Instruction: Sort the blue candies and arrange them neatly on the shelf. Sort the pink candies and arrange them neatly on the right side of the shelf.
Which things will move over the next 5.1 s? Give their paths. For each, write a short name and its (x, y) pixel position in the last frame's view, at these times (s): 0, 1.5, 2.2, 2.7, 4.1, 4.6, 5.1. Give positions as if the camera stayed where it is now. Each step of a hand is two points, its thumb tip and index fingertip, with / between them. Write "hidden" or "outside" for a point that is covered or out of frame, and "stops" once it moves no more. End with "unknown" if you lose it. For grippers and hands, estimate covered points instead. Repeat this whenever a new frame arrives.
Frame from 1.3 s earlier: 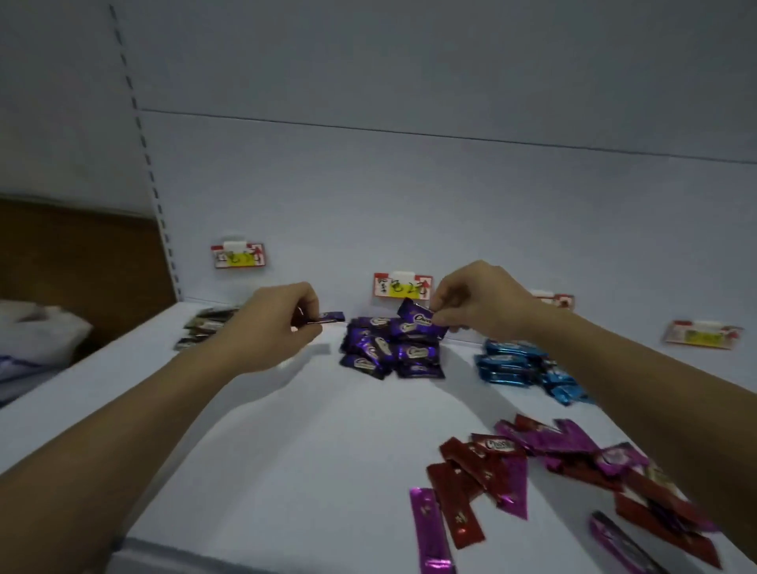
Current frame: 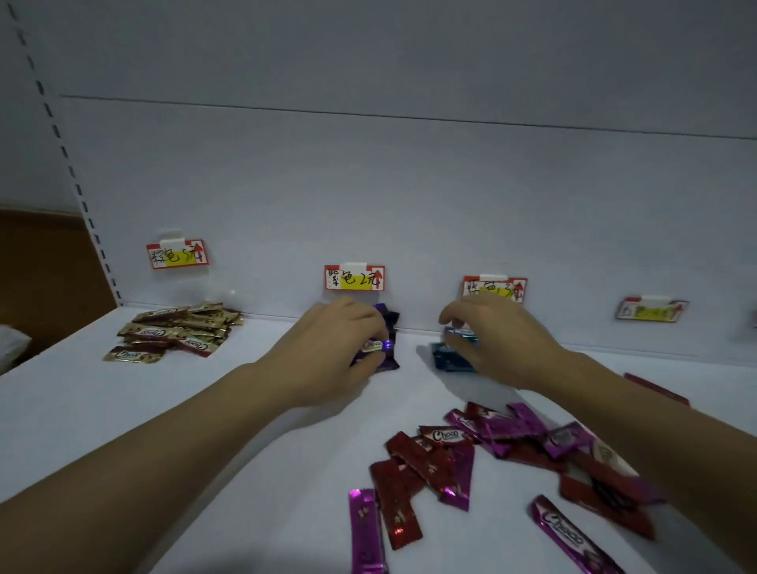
gold candy: (608, 456) (658, 434) (527, 337) (252, 304) hidden hidden hidden
red candy: (656, 388) (630, 398) (594, 414) stops
pink candy: hidden hidden hidden hidden hidden (530, 412) (647, 362)
pink candy: hidden hidden hidden hidden hidden (579, 427) (703, 380)
left hand: (383, 353)/(383, 341) (604, 427)/(599, 424) (487, 329)/(490, 323) (201, 385)/(204, 379) (516, 510)/(495, 460) (531, 396)/(548, 397) (628, 359)/(640, 357)
right hand: (444, 331)/(440, 317) (643, 404)/(643, 395) (560, 360)/(548, 345) (290, 296)/(286, 303) (581, 419)/(543, 413) (592, 437)/(585, 421) (713, 387)/(727, 380)

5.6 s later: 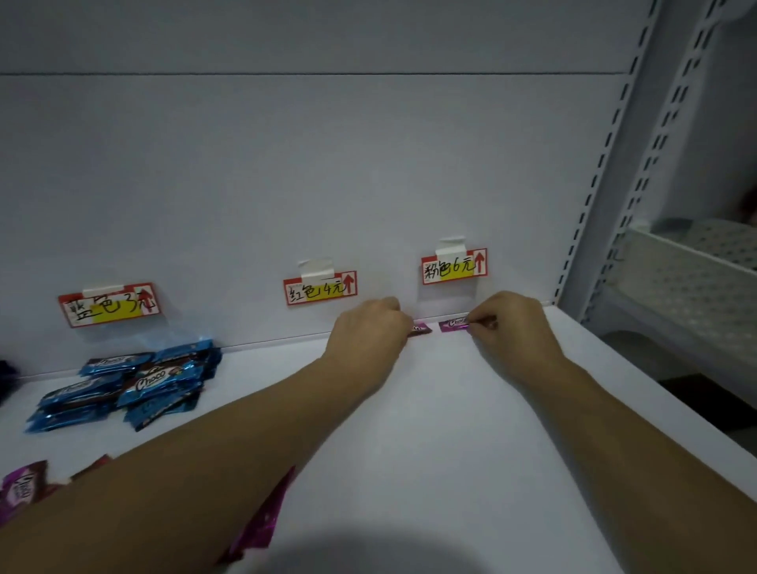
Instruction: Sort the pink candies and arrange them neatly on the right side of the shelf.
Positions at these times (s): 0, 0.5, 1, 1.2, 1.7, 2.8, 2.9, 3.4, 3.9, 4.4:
pink candy: hidden hidden (101, 492) (101, 492) (108, 483) (356, 328) (390, 324) (402, 331) stops
pink candy: (127, 484) (127, 484) (127, 484) (127, 484) (127, 501) (425, 314) (440, 312) (436, 325) (440, 349) (440, 349)
pink candy: (219, 542) (219, 542) (219, 542) (219, 542) (219, 542) (219, 542) (219, 542) (219, 542) (219, 542) (193, 539)
left hand: (405, 329)/(405, 328) (324, 354)/(331, 333) (151, 400)/(168, 397) (124, 446)/(152, 431) (86, 511)/(113, 471) (343, 322)/(349, 321) (370, 317)/(378, 317) (354, 316)/(356, 298) (190, 511)/(211, 475) (164, 550)/(169, 531)
right hand: (473, 323)/(465, 319) (381, 346)/(369, 334) (235, 398)/(216, 399) (201, 452)/(198, 446) (156, 490)/(154, 465) (445, 318)/(440, 310) (460, 315)/(455, 306) (425, 329)/(417, 322) (262, 444)/(225, 473) (273, 500)/(256, 489)

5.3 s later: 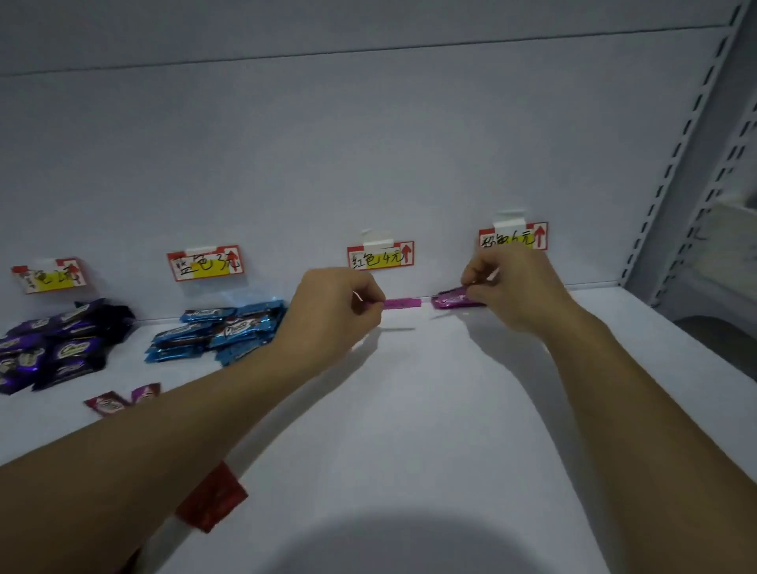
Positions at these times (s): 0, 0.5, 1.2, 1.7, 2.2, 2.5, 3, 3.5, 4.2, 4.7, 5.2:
red candy: (299, 361) (299, 361) (252, 364) (256, 367) (358, 301) (373, 300) (341, 313) (341, 313) (341, 313) hidden hidden
pink candy: (401, 303) (478, 294) (429, 302) hidden hidden hidden hidden hidden hidden hidden hidden
pink candy: (455, 296) (522, 287) (478, 300) hidden hidden hidden hidden hidden hidden hidden hidden
red candy: hidden hidden (192, 414) (203, 418) (320, 307) (358, 304) (336, 309) (307, 317) (307, 317) hidden hidden
red candy: hidden hidden hidden hidden hidden hidden (209, 411) (197, 426) (193, 418) (326, 301) (352, 306)
red candy: hidden hidden (214, 477) (214, 477) (214, 477) (214, 477) (214, 477) (190, 461) (214, 427) (363, 300) (379, 302)
left hand: (374, 303)/(383, 301) (462, 293)/(456, 291) (187, 385)/(209, 371) (204, 410)/(228, 396) (320, 312)/(320, 306) (356, 302)/(355, 301) (262, 317)/(270, 305) (175, 441)/(198, 419) (190, 392)/(205, 395) (305, 305)/(320, 301) (342, 310)/(350, 305)
right hand: (467, 291)/(464, 285) (523, 302)/(517, 281) (262, 352)/(269, 350) (287, 371)/(273, 353) (383, 299)/(376, 296) (402, 304)/(386, 302) (319, 325)/(309, 310) (188, 497)/(196, 434) (227, 407)/(224, 412) (383, 293)/(375, 292) (390, 309)/(388, 303)

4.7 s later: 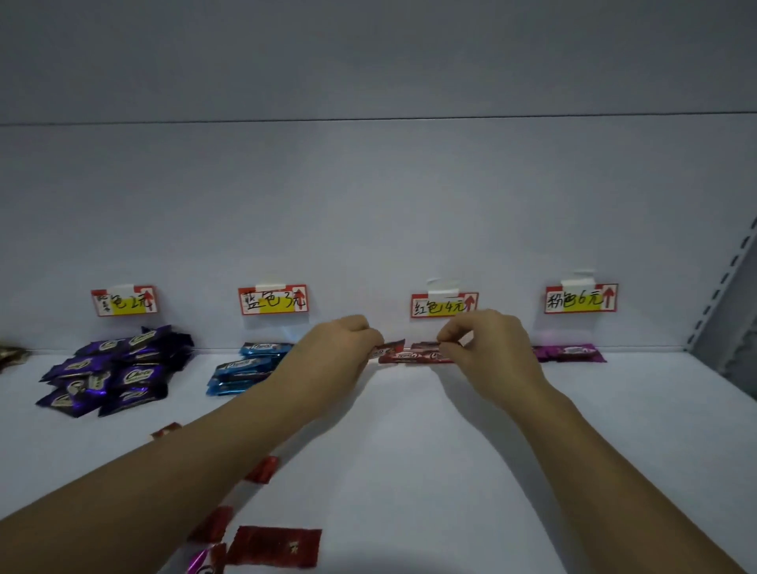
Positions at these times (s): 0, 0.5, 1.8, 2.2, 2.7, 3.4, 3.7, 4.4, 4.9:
red candy: (389, 348) (412, 353) (381, 372) hidden hidden hidden hidden hidden hidden
red candy: (429, 350) (441, 353) (428, 373) hidden hidden hidden hidden hidden hidden
red candy: hidden hidden (207, 465) (326, 376) (423, 354) (393, 367) hidden hidden hidden
red candy: (274, 546) (274, 546) (254, 519) (381, 352) (444, 349) (440, 372) hidden hidden hidden
pink candy: (207, 560) (207, 560) (207, 560) (207, 560) (207, 560) (207, 560) (207, 560) outside (255, 450)
left hand: (367, 349)/(381, 346) (400, 356)/(407, 351) (234, 436)/(250, 430) (327, 369)/(329, 361) (408, 352)/(409, 347) (224, 392)/(263, 382) (142, 456)/(197, 427) (170, 439)/(199, 439) (187, 440)/(211, 425)
right hand: (445, 343)/(439, 342) (447, 358)/(445, 352) (274, 497)/(275, 515) (393, 340)/(383, 354) (455, 343)/(449, 338) (302, 416)/(283, 396) (218, 510)/(179, 486) outside/(196, 560) (277, 447)/(240, 445)

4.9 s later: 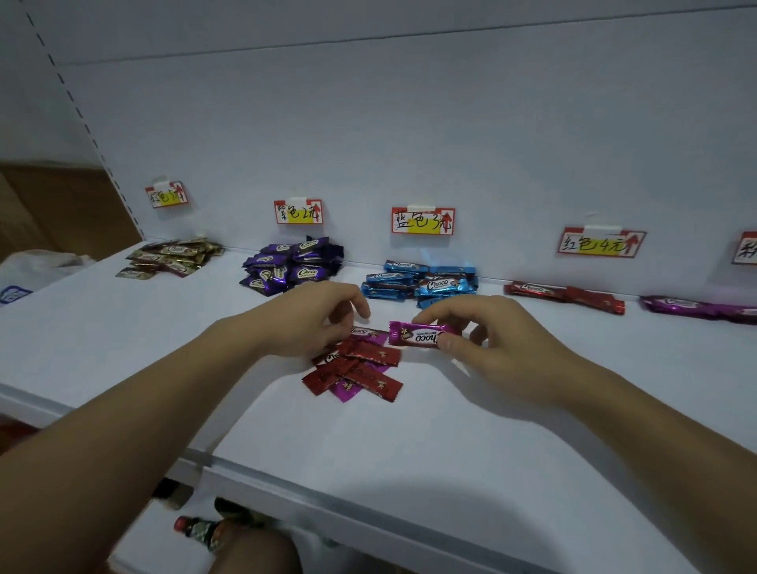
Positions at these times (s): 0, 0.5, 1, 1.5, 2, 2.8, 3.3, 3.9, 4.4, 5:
pink candy: (420, 335) (502, 289) outside (748, 310) hidden hidden hidden hidden hidden hidden
pink candy: (369, 335) (438, 306) (702, 287) (693, 305) hidden hidden hidden hidden hidden hidden
bunch of red candies: (357, 369) (357, 369) (357, 369) (357, 369) (357, 369) (341, 348) (342, 343) (537, 275) (554, 283) (538, 289)
red candy: hidden hidden hidden hidden hidden (381, 338) (384, 341) (614, 266) (610, 284) (602, 296)
left hand: (351, 325)/(369, 317) (420, 301)/(425, 297) (683, 277)/(685, 281) (653, 300)/(648, 291) (339, 323)/(357, 315) (348, 362)/(346, 337) (345, 347)/(355, 337) (517, 277)/(517, 269) (528, 289)/(531, 270) (352, 318)/(359, 308)
right hand: (436, 337)/(410, 328) (508, 276)/(500, 281) outside (745, 314)/(720, 298) (418, 301)/(404, 297) (382, 338)/(372, 339) (398, 330)/(391, 342) (614, 275)/(608, 264) (588, 298)/(589, 293) (391, 312)/(376, 310)

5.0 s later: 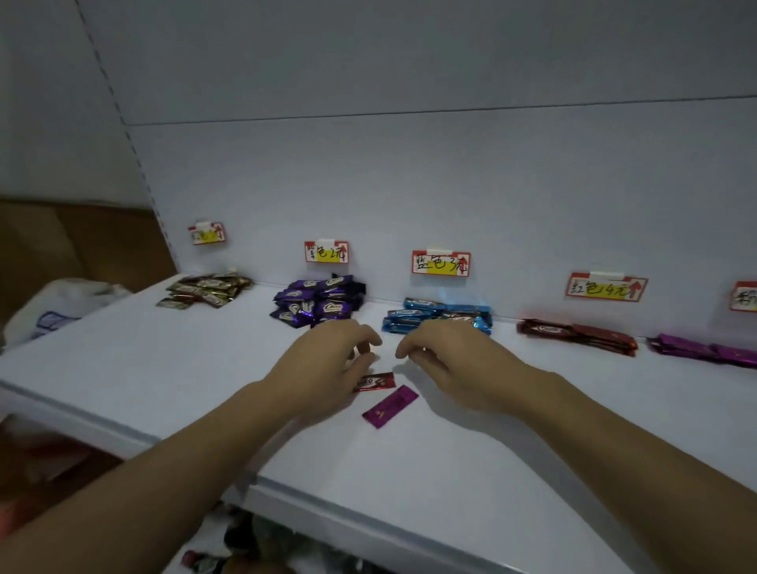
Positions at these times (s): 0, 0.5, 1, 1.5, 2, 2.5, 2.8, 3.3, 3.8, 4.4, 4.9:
red candy: (375, 381) (381, 377) (461, 333) (575, 323) (574, 349) stops
pink candy: (389, 406) (389, 408) (456, 372) (568, 297) (630, 319) (706, 351) hidden hidden hidden hidden hidden
bunch of pink candies: (704, 350) (704, 350) (704, 350) (704, 350) (704, 350) (704, 350) outside outside outside outside outside
left hand: (373, 353)/(379, 344) (394, 419)/(382, 401) (434, 365)/(437, 367) (549, 303)/(549, 306) (572, 332)/(577, 325) (627, 374)/(634, 364) (689, 362)/(699, 302) (719, 375)/(717, 350) outside/(754, 361) outside (721, 341)/(726, 332)
right hand: (410, 348)/(395, 346) (382, 380)/(382, 378) (473, 338)/(478, 329) (599, 321)/(588, 314) (649, 322)/(643, 315) (749, 361)/(723, 350) outside/(738, 352) outside outside outside outside

